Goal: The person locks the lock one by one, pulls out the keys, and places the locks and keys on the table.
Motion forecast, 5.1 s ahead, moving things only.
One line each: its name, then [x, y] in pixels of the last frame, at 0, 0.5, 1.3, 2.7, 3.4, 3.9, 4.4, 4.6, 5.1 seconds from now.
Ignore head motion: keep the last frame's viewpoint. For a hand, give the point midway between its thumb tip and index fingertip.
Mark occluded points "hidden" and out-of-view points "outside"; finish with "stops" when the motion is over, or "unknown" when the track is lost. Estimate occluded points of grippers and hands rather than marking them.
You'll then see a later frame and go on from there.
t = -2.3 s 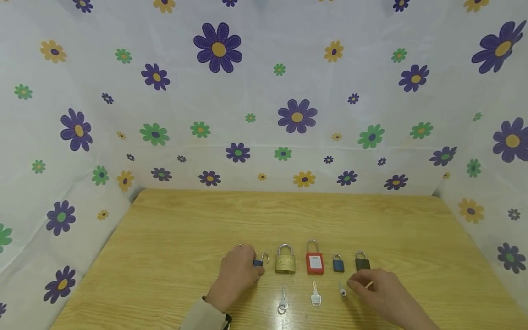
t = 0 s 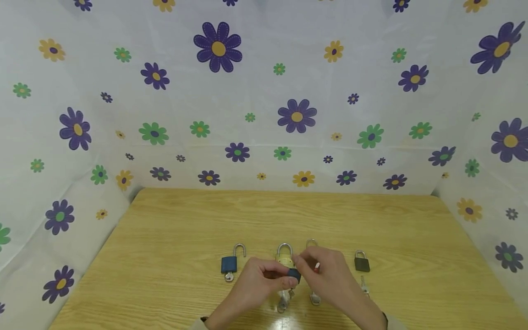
small blue padlock: [294, 273] [291, 269] [293, 271] [284, 262] [286, 263] [287, 264] [267, 249] [256, 247] [245, 246]
small silver keys on a ring: [290, 291] [290, 285] [291, 289] [287, 280] [287, 280] [288, 282] [279, 296] [270, 308] [257, 312]
left hand: [286, 270] [284, 265] [285, 267] [277, 257] [278, 257] [279, 257] [261, 244] [250, 242] [239, 241]

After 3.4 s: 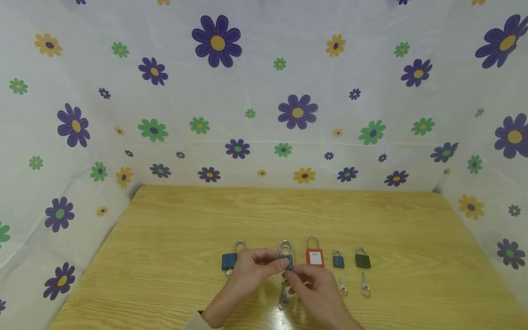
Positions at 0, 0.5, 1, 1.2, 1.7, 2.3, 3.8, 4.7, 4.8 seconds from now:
small blue padlock: [286, 260] [287, 261] [268, 246] [257, 244] [245, 244] [242, 243] [259, 262] stops
small silver keys on a ring: [287, 277] [288, 279] [279, 293] [271, 305] [257, 309] [255, 299] stops
left hand: [279, 254] [279, 255] [261, 242] [250, 239] [239, 238] [238, 237] [251, 259] [225, 251] [224, 254]
right hand: [275, 267] [276, 276] [268, 283] [261, 297] [252, 296] [254, 287] [321, 267] [327, 272] [327, 273]

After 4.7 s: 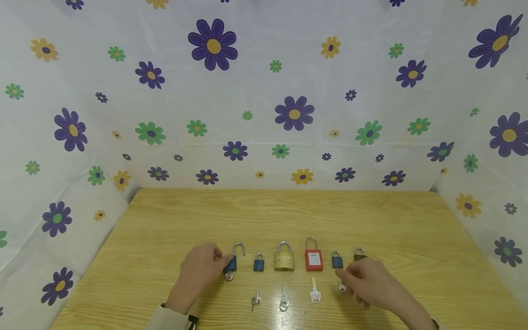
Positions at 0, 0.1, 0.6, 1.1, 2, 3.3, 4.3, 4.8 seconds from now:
large blue padlock: [230, 262] [230, 262] [230, 261] [229, 262] [237, 250] [283, 276] [292, 277] [289, 273]
medium silver key with ring: [229, 276] [229, 276] [229, 276] [227, 276] [238, 266] [281, 294] [289, 295] [287, 293]
left hand: [223, 253] [223, 257] [226, 262] [223, 261] [231, 244] [276, 270] [285, 271] [282, 267]
right hand: [325, 273] [326, 273] [326, 275] [328, 277] [321, 274] [289, 256] [284, 248] [280, 247]

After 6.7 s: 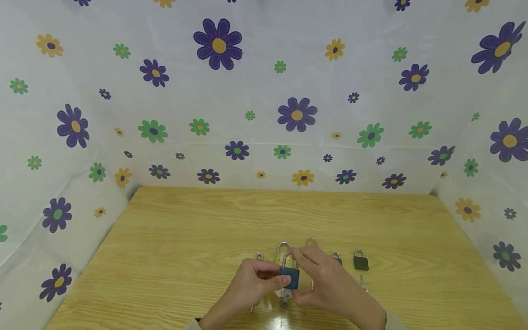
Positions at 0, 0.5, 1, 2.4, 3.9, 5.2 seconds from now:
large blue padlock: [290, 276] [290, 276] [289, 275] [282, 259] [278, 255] [208, 238]
medium silver key with ring: [286, 295] [287, 295] [286, 295] [285, 278] [287, 274] [226, 286]
left hand: [282, 269] [282, 269] [281, 269] [274, 254] [269, 251] [203, 234]
right hand: [281, 264] [281, 266] [280, 265] [272, 272] [277, 277] [225, 282]

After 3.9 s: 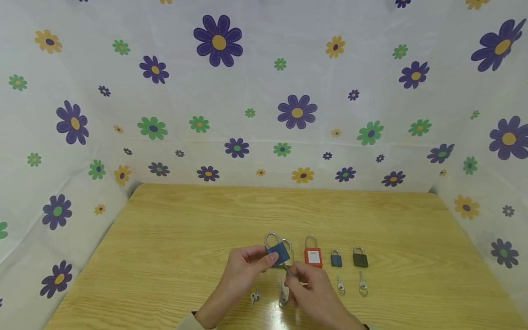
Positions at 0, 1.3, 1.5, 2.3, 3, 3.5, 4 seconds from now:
large blue padlock: [278, 252] [208, 235] [207, 234] [209, 236] [213, 241] [231, 249] [235, 255]
medium silver key with ring: [287, 271] [226, 283] [223, 282] [229, 295] stops
left hand: [269, 248] [203, 232] [201, 231] [204, 232] [209, 235] [226, 243] [230, 248]
right hand: [277, 274] [225, 279] [224, 280] [231, 287] [241, 276] [303, 253] [325, 254]

